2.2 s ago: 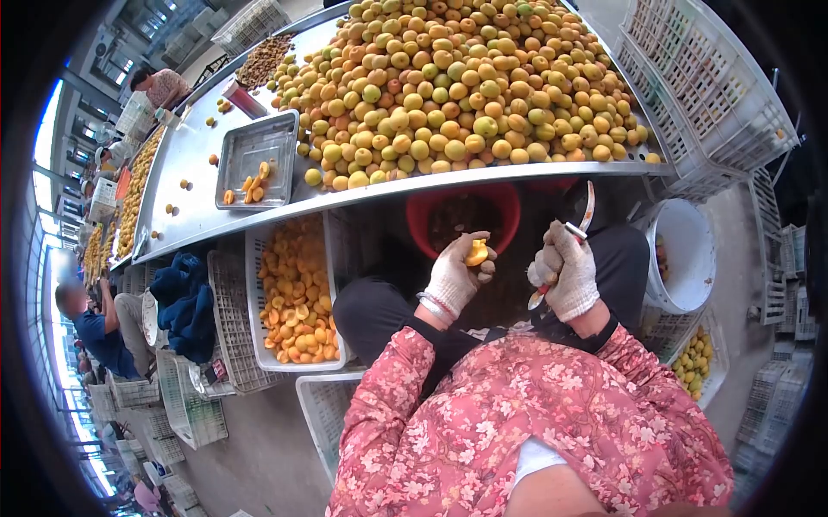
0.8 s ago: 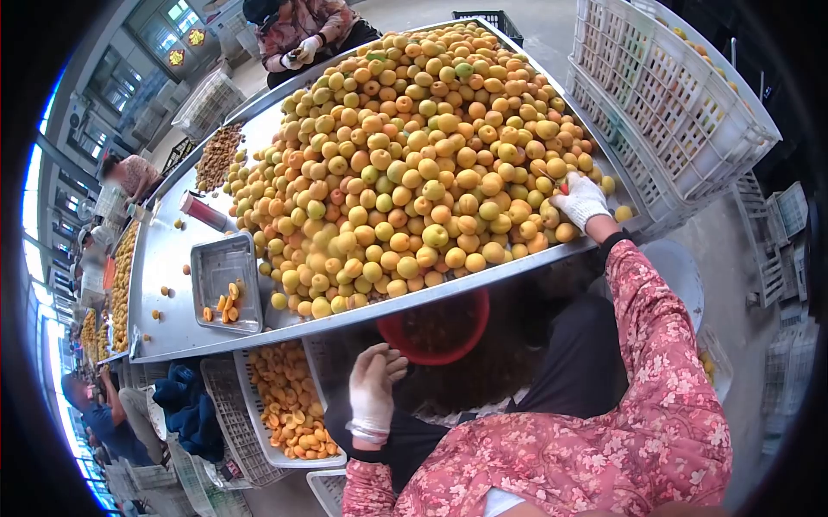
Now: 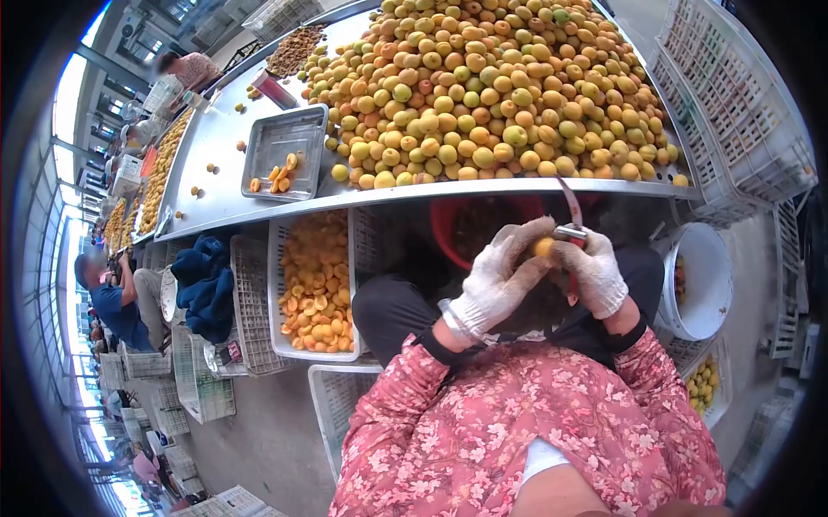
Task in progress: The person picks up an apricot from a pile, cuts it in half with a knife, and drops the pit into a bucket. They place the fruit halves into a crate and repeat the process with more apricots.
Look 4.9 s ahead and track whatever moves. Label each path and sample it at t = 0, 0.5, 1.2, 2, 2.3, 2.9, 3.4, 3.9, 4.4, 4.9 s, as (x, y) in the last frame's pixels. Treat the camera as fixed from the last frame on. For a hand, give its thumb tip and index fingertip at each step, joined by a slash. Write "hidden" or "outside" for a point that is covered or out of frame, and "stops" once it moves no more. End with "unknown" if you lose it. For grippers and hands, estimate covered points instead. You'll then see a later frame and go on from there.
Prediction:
curved knife with red handle: (574, 235) (540, 294) (536, 309) (526, 312) (523, 311) (520, 304) (522, 301) (523, 298) (524, 309) (544, 294)
small orange apricot: (545, 248) (509, 295) (513, 312) (499, 301) (500, 304) (506, 293) (503, 289) (502, 288) (507, 300) (511, 304)
left hand: (543, 261)/(544, 224) (496, 288)/(514, 275) (512, 318)/(513, 298) (488, 310)/(498, 279) (493, 311)/(498, 279) (493, 292)/(509, 272) (476, 283)/(505, 264) (482, 278)/(514, 275) (513, 313)/(511, 279) (505, 310)/(510, 286)
right hand: (553, 243)/(547, 237) (534, 301)/(527, 306) (524, 317)/(524, 316) (518, 329)/(517, 314) (512, 328)/(515, 313) (505, 319)/(518, 306) (507, 316)/(515, 293) (507, 317)/(509, 289) (513, 317)/(523, 290) (521, 312)/(519, 284)

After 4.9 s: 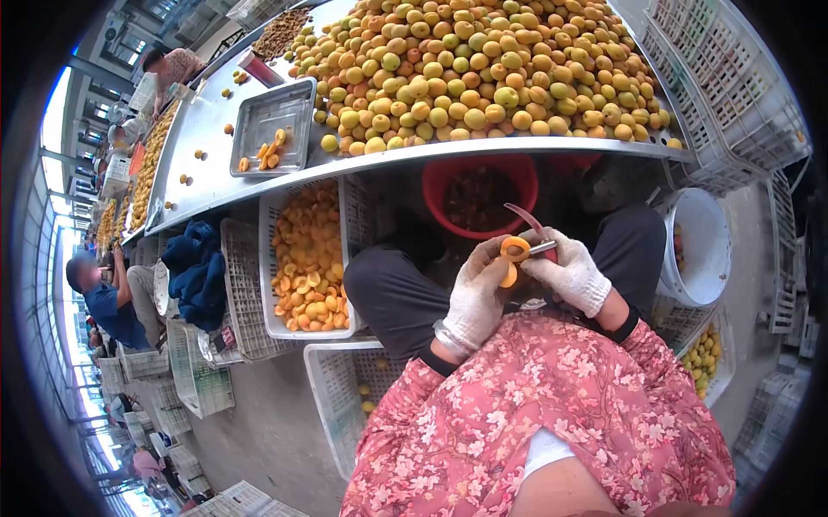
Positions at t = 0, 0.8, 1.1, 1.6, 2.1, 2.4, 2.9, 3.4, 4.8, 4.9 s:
curved knife with red handle: (546, 246) (575, 213) (577, 202) (582, 176) (554, 203) (570, 204) (586, 190) (616, 136) (591, 120) (590, 119)
small orange apricot: (512, 257) (518, 266) (520, 270) (509, 260) (306, 215) hidden hidden hidden hidden hidden
left hand: (507, 263)/(510, 238) (522, 271)/(518, 244) (524, 270)/(522, 249) (504, 257)/(506, 244) (295, 227)/(308, 214) (340, 223)/(357, 210) (555, 247)/(559, 244) (588, 201)/(589, 203) (548, 223)/(549, 226) (545, 225)/(547, 228)
right hand: (524, 265)/(519, 237) (541, 204)/(544, 177) (536, 199)/(544, 185) (558, 165)/(557, 161) (533, 201)/(536, 198) (545, 202)/(546, 199) (563, 185)/(564, 179) (596, 140)/(594, 139) (594, 129)/(608, 125) (594, 130)/(607, 125)

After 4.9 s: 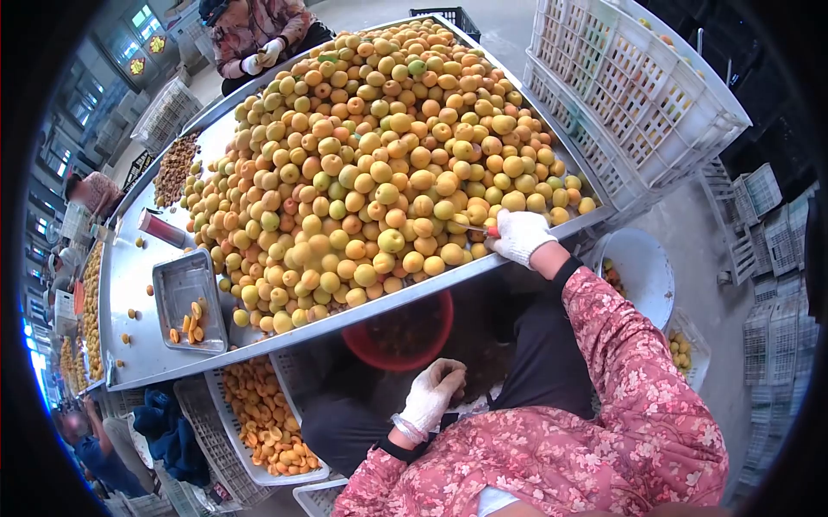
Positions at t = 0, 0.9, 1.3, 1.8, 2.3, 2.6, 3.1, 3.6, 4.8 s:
curved knife with red handle: (485, 230) (478, 347) (460, 401) (441, 431) (427, 429) (434, 432) (427, 435) (430, 425) (434, 412)
yellow-orange apricot: hidden (446, 364) (413, 422) (419, 446) (411, 445) (401, 437) (394, 442) (402, 435) (403, 422)
left hand: (460, 372)/(464, 370) (437, 368)/(441, 338) (386, 416)/(420, 395) (400, 443)/(421, 425) (387, 440)/(413, 425) (357, 434)/(400, 420) (352, 445)/(392, 418) (383, 442)/(396, 406) (380, 429)/(400, 394)
right hand: (492, 243)/(506, 228) (452, 379)/(455, 346) (459, 410)/(456, 417) (437, 446)/(441, 438) (424, 437)/(432, 444) (432, 443)/(433, 456) (426, 451)/(428, 439) (423, 443)/(427, 428) (433, 434)/(433, 416)

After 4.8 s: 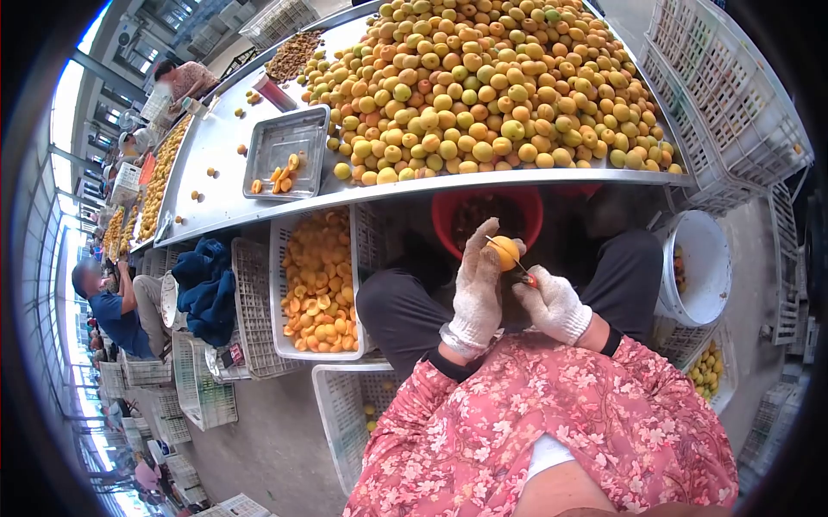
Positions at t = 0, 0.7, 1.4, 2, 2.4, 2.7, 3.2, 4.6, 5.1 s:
curved knife with red handle: (524, 270) (519, 267) (532, 284) (557, 244) (603, 216) (590, 238) (580, 225) (583, 223) (573, 172)
yellow-orange apricot: (503, 253) (499, 255) (506, 267) (525, 277) (527, 285) (532, 288) (540, 307) (536, 299) (498, 275)
left hand: (483, 246)/(506, 229) (498, 249)/(505, 233) (509, 275)/(514, 243) (511, 276)/(523, 252) (527, 276)/(529, 262) (536, 287)/(532, 262) (547, 312)/(544, 287) (539, 302)/(539, 281) (488, 258)/(499, 247)
right hand: (516, 293)/(519, 277) (511, 284)/(516, 270) (524, 300)/(532, 287) (538, 265)/(538, 263) (568, 225)/(564, 226) (547, 241)/(550, 236) (549, 239)/(549, 244) (564, 223)/(561, 239) (548, 174)/(548, 178)

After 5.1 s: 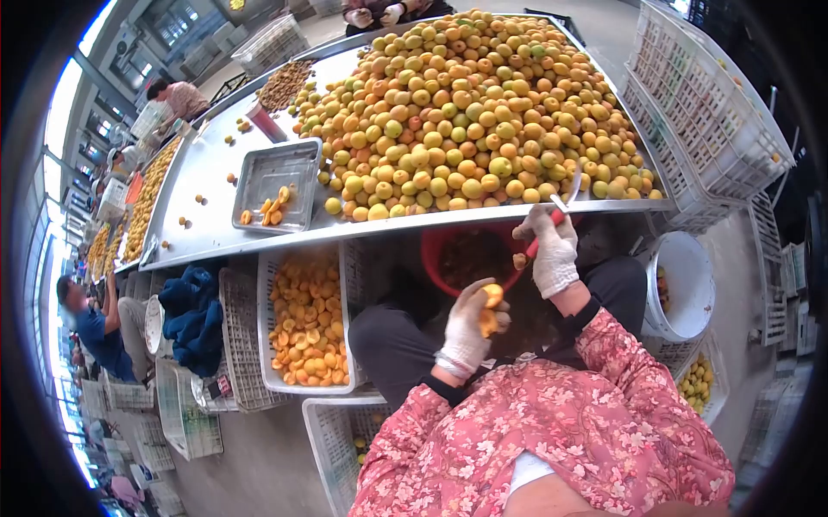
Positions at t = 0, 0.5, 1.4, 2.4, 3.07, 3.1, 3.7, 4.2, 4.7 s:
curved knife with red handle: (560, 207) (585, 236) (661, 174) (661, 171) (557, 260) (552, 265) (530, 311) (537, 321) (534, 312)
yellow-orange apricot: (490, 308) (305, 288) hidden hidden hidden hidden hidden hidden hidden
yellow apricot: hidden hidden hidden (650, 175) (540, 280) (533, 283) (509, 317) (513, 327) (510, 319)
left hand: (481, 292)/(491, 281) (287, 290)/(289, 280) (441, 256)/(447, 256) (483, 274)/(488, 270) (541, 289)/(540, 261) (536, 291)/(536, 264) (511, 324)/(510, 297) (518, 335)/(515, 310) (513, 327)/(513, 300)
right hand: (537, 210)/(536, 214) (565, 241)/(568, 245) (656, 183)/(661, 174) (649, 178)/(653, 175) (556, 265)/(539, 276) (552, 270)/(537, 280) (530, 326)/(526, 326) (537, 330)/(525, 340) (546, 305)/(541, 350)

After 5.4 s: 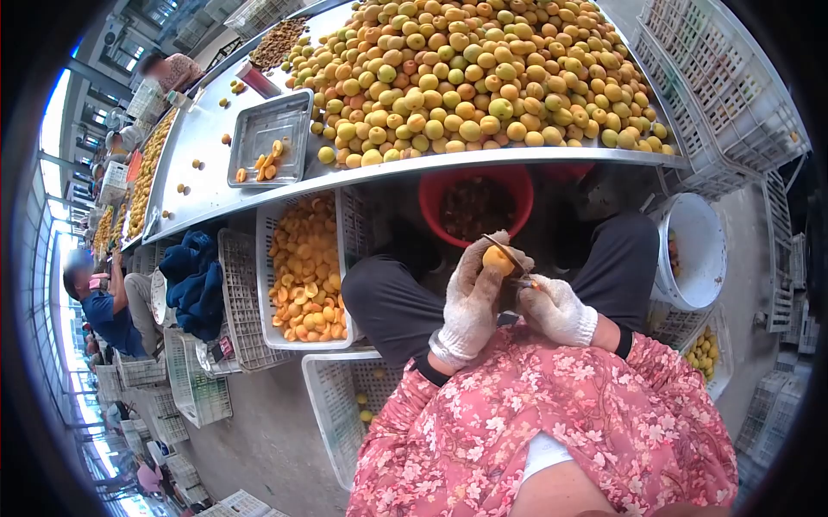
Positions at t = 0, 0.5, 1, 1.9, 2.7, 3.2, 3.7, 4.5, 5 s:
yellow apricot: (499, 260) (495, 253) (501, 255) (498, 244) (488, 247) (500, 259) (505, 270) stops
left hand: (497, 266)/(503, 235) (483, 257)/(506, 233) (484, 246)/(508, 228) (474, 238)/(507, 225) (456, 233)/(506, 232) (506, 260)/(508, 236) (515, 278)/(518, 253) (511, 282)/(516, 255) (509, 289)/(516, 259)
right hand: (520, 292)/(517, 303) (509, 296)/(510, 293) (513, 290)/(515, 287) (517, 287)/(517, 282) (513, 290)/(511, 287) (513, 287)/(516, 269) (511, 300)/(511, 288) (514, 301)/(520, 254) (513, 303)/(516, 261)

